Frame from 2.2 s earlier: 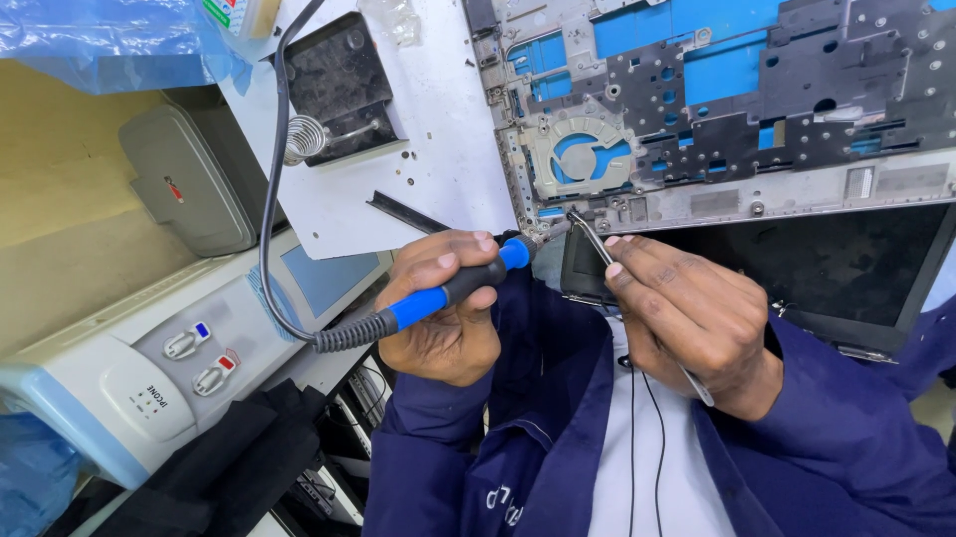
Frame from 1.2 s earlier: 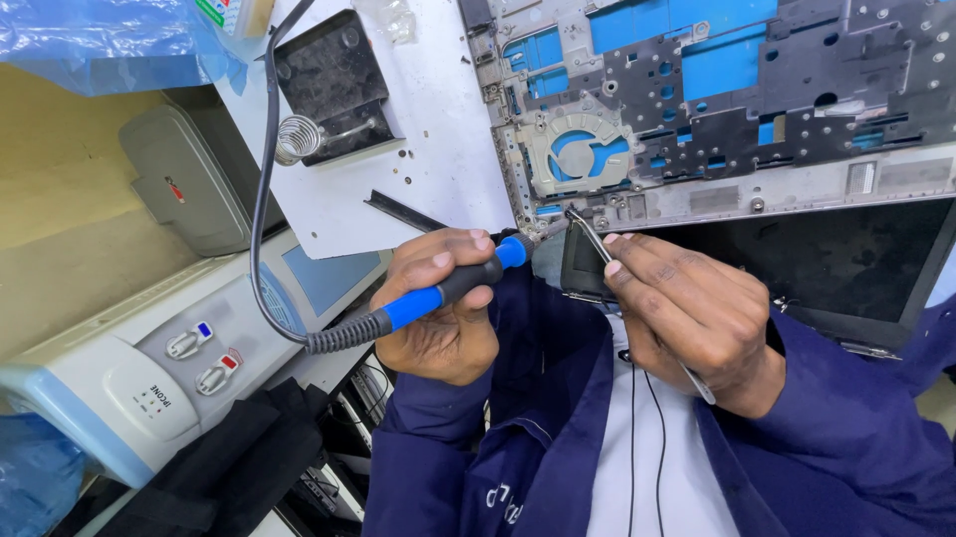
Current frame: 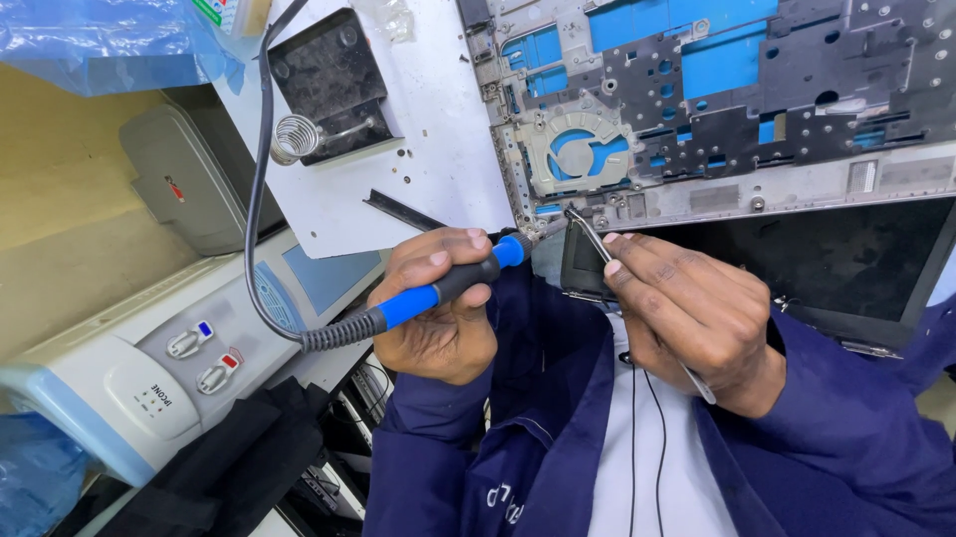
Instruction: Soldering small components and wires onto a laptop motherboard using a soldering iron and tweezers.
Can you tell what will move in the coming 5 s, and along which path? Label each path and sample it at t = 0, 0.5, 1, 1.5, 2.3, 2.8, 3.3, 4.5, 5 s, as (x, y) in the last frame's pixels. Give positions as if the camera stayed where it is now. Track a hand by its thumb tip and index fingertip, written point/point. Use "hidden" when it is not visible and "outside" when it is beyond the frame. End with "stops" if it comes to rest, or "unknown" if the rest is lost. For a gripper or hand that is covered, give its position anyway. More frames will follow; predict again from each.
blue and black soldering iron: (433, 294) (432, 293) (434, 294) (435, 293) (436, 297) (446, 303) (430, 318) hidden hidden
metal tweezers: (633, 295) (632, 294) (632, 295) (631, 294) (634, 297) (637, 305) (618, 335) (599, 359) (593, 364)
left hand: (484, 290)/(450, 263) (484, 290)/(449, 263) (484, 291)/(450, 263) (486, 289)/(450, 263) (488, 295)/(452, 268) (493, 300)/(462, 272) (474, 317)/(444, 292) unknown
right hand: (617, 264)/(597, 276) (615, 266)/(597, 277) (618, 265)/(597, 276) (619, 266)/(596, 275) (620, 267)/(597, 276) (621, 277)/(602, 288) (587, 303)/(580, 310) (554, 327)/(574, 321) (552, 343)/(571, 332)

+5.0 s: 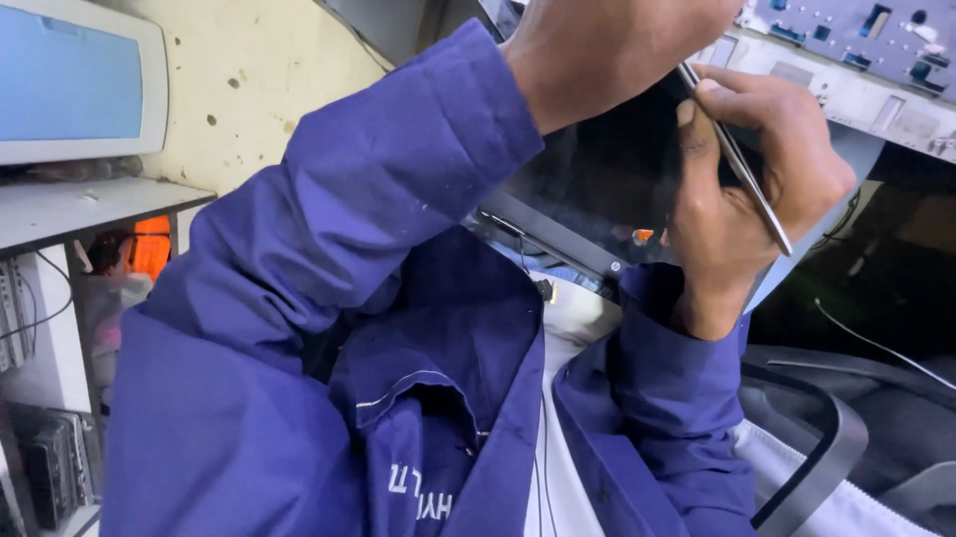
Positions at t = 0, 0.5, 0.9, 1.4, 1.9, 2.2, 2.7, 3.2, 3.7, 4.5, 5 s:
metal tweezers: (726, 143) (756, 149) (800, 108) (841, 50) (797, 24) (793, 21) (807, 23) (817, 28) (820, 32) stops
right hand: (694, 88)/(701, 99) (729, 96)/(726, 109) (780, 61)/(782, 63) (823, 12)/outside (793, 5)/(785, 17) outside/(779, 22) (819, 1)/(784, 15) outside/(789, 19) stops

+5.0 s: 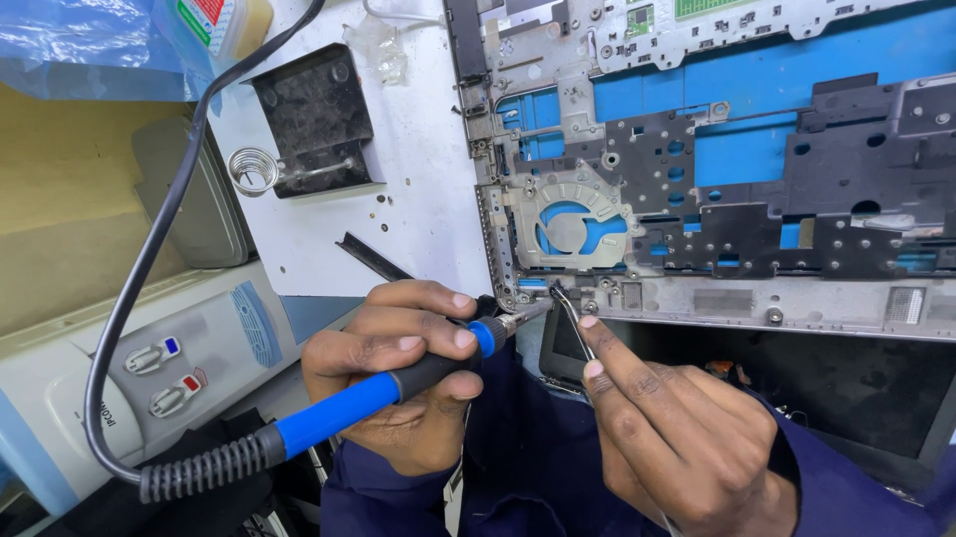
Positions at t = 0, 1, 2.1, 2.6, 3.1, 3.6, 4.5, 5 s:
metal tweezers: (606, 400) (614, 433) (609, 465) (611, 460) (613, 464) stops
left hand: (470, 380)/(405, 350) (468, 382)/(401, 354) (463, 404)/(405, 376) stops
right hand: (598, 369)/(591, 377) (594, 391)/(598, 397) (576, 418)/(576, 433) (582, 411)/(577, 429) (580, 413)/(579, 428) (577, 421)/(576, 435) stops

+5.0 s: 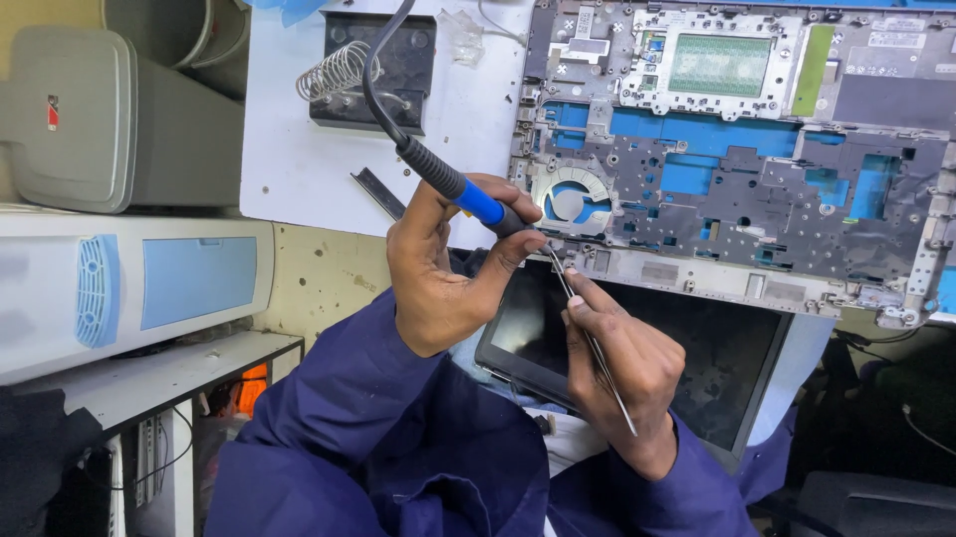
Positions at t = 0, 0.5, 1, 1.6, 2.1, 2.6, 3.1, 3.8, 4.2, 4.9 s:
blue and black soldering iron: (485, 206) (485, 207) (486, 208) (489, 211) (510, 212) (505, 208) (499, 202) (506, 202) (503, 203) (494, 203)
metal tweezers: (592, 340) (595, 341) (593, 342) (599, 342) (616, 322) (624, 312) stops
left hand: (542, 229)/(511, 195) (543, 229)/(512, 198) (544, 230)/(513, 195) (550, 230)/(519, 201) (563, 229)/(525, 195) (546, 226)/(511, 189) (541, 221)/(503, 186) (542, 221)/(511, 184) (541, 223)/(506, 186) (532, 221)/(500, 189)
right hand: (572, 304)/(572, 314) (572, 308)/(571, 317) (575, 308)/(574, 314) (579, 306)/(578, 311) (613, 287)/(602, 304) (619, 281)/(610, 295) (612, 276)/(606, 294) (600, 280)/(604, 290) stops

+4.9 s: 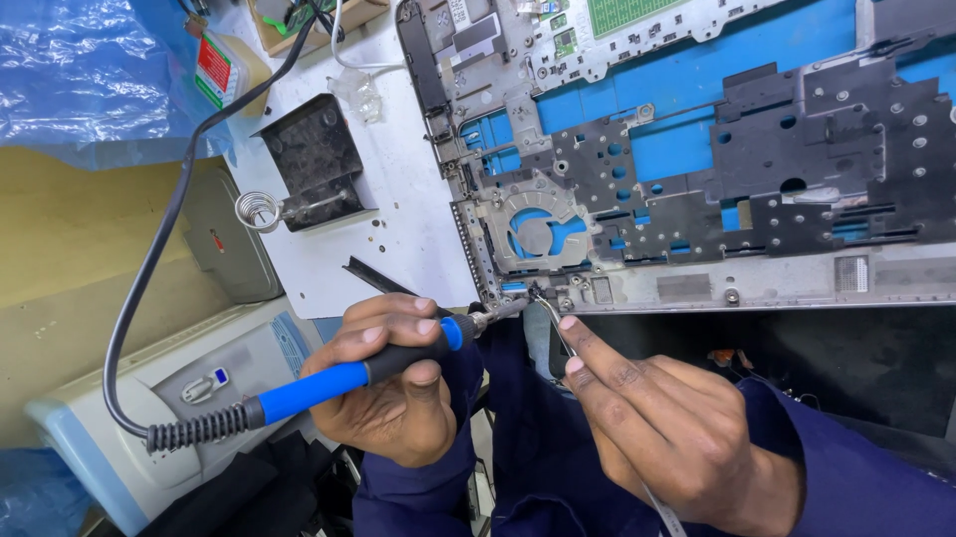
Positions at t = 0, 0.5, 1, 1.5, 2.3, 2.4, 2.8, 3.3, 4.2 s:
metal tweezers: (602, 409) (608, 409) (609, 408) (605, 406) (611, 408) (611, 409) (612, 410) (657, 408) (671, 352)
right hand: (576, 372)/(575, 373) (578, 374)/(585, 377) (580, 374)/(587, 378) (576, 372)/(579, 372) (577, 372)/(579, 370) (575, 373)/(579, 369) (583, 369)/(583, 373) (611, 381)/(612, 357) (603, 328)/(593, 303)

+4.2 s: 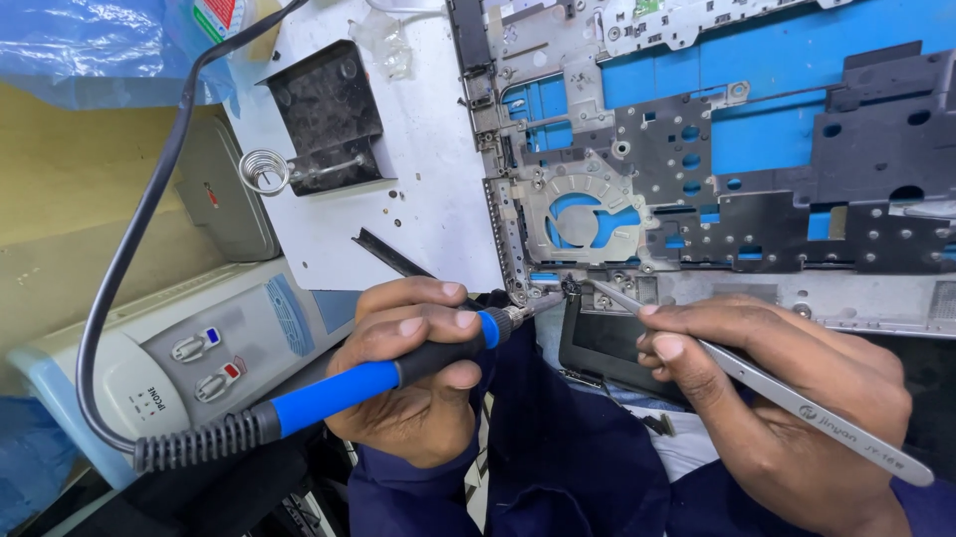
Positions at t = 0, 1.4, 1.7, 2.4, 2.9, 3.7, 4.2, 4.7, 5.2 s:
metal tweezers: (747, 373) (737, 374) (742, 371) (791, 275) (747, 274) (729, 276) (731, 276) (730, 281) (717, 290)
right hand: (666, 337)/(654, 308) (657, 337)/(648, 333) (656, 334)/(651, 316) (705, 281)/(684, 268) (628, 270)/(648, 291) (621, 271)/(642, 293) (620, 272)/(634, 282) (618, 278)/(627, 271) (620, 290)/(622, 283)

